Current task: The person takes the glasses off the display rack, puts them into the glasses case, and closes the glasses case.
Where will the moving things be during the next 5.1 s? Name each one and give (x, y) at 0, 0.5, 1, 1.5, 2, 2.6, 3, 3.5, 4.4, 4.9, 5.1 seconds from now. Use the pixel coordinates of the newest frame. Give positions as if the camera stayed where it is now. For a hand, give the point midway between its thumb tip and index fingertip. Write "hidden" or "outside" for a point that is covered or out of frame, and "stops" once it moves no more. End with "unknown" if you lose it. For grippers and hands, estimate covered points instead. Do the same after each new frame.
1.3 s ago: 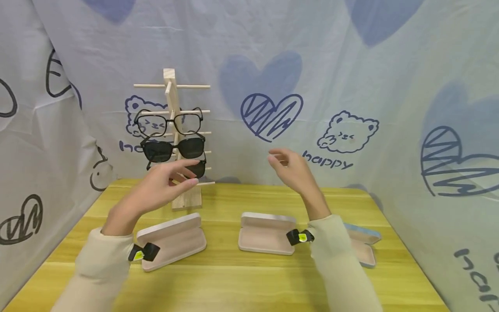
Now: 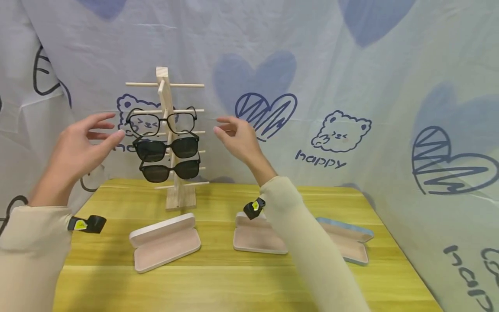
black-framed clear eyeglasses: (164, 123) (164, 123) (164, 123) (164, 121) (168, 120) (179, 127) (192, 136) (214, 156) (236, 186) (238, 199) (240, 203)
left hand: (126, 123) (138, 117) (140, 117) (138, 116) (138, 118) (149, 123) (161, 132) (184, 153) (207, 181) (211, 190) (212, 193)
right hand: (216, 126) (198, 121) (196, 121) (197, 119) (202, 117) (213, 122) (225, 129) (245, 145) (264, 171) (265, 185) (267, 189)

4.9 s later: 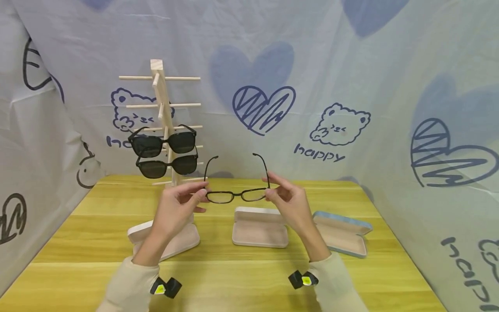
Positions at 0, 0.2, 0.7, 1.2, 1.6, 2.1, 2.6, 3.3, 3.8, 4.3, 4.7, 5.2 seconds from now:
black-framed clear eyeglasses: (237, 195) (239, 198) (240, 203) (242, 205) (242, 206) (244, 208) (243, 208) (242, 209) (241, 210) stops
left hand: (209, 186) (211, 189) (212, 192) (215, 193) (215, 194) (217, 196) (216, 197) (215, 197) stops
right hand: (264, 180) (265, 184) (266, 189) (267, 190) (268, 192) (268, 195) (266, 197) (264, 199) (262, 202) stops

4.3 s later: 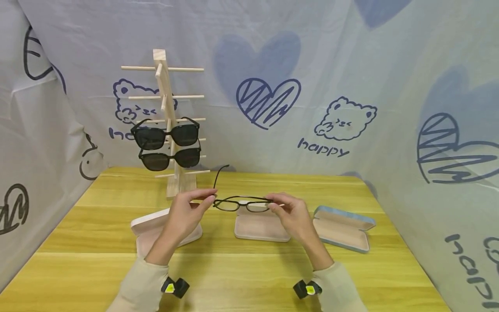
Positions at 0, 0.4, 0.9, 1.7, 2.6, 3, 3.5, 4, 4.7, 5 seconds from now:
black-framed clear eyeglasses: (242, 205) (242, 206) (242, 207) (241, 208) (238, 209) (237, 210) (229, 212) (214, 219) (188, 226) (181, 228)
left hand: (216, 192) (216, 192) (216, 194) (215, 196) (217, 200) (215, 201) (207, 204) (193, 212) (166, 225) (159, 227)
right hand: (264, 198) (263, 199) (263, 199) (261, 200) (261, 201) (259, 200) (250, 201) (237, 206) (212, 212) (206, 212)

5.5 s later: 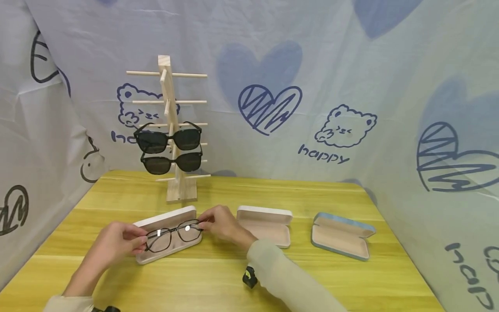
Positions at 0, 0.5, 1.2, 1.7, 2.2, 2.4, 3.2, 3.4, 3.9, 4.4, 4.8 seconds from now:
left hand: (150, 234) (148, 236) (148, 238) (147, 239) (143, 237) (134, 228) (140, 217) (141, 217) (141, 218) (144, 222) (146, 227)
right hand: (199, 220) (195, 222) (194, 224) (194, 225) (196, 224) (198, 220) (195, 208) (194, 208) (193, 210) (193, 213) (194, 217)

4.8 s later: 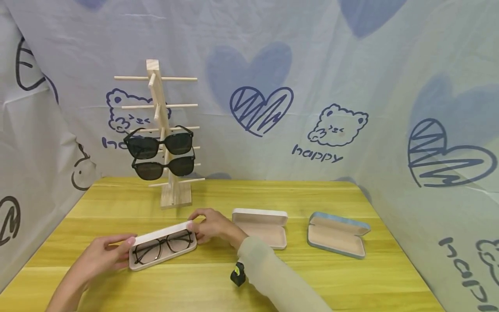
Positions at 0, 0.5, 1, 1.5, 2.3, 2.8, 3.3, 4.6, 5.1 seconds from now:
left hand: (140, 233) (141, 238) (141, 240) (142, 242) (143, 247) (144, 247) (142, 238) (129, 135) (131, 135)
right hand: (188, 221) (190, 225) (191, 227) (191, 228) (194, 231) (194, 231) (195, 228) (194, 137) (191, 138)

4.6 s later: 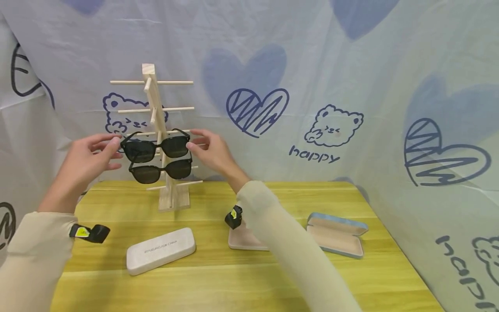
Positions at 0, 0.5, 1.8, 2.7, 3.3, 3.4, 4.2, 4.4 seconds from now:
black sunglasses: (157, 148) (158, 149) (189, 162) (223, 202) (224, 213) (224, 213) (226, 215) (227, 216)
left hand: (125, 138) (128, 138) (153, 154) (192, 187) (197, 200) (197, 201) (201, 203) (202, 204)
right hand: (191, 140) (188, 141) (218, 148) (247, 182) (246, 194) (245, 196) (246, 203) (246, 205)

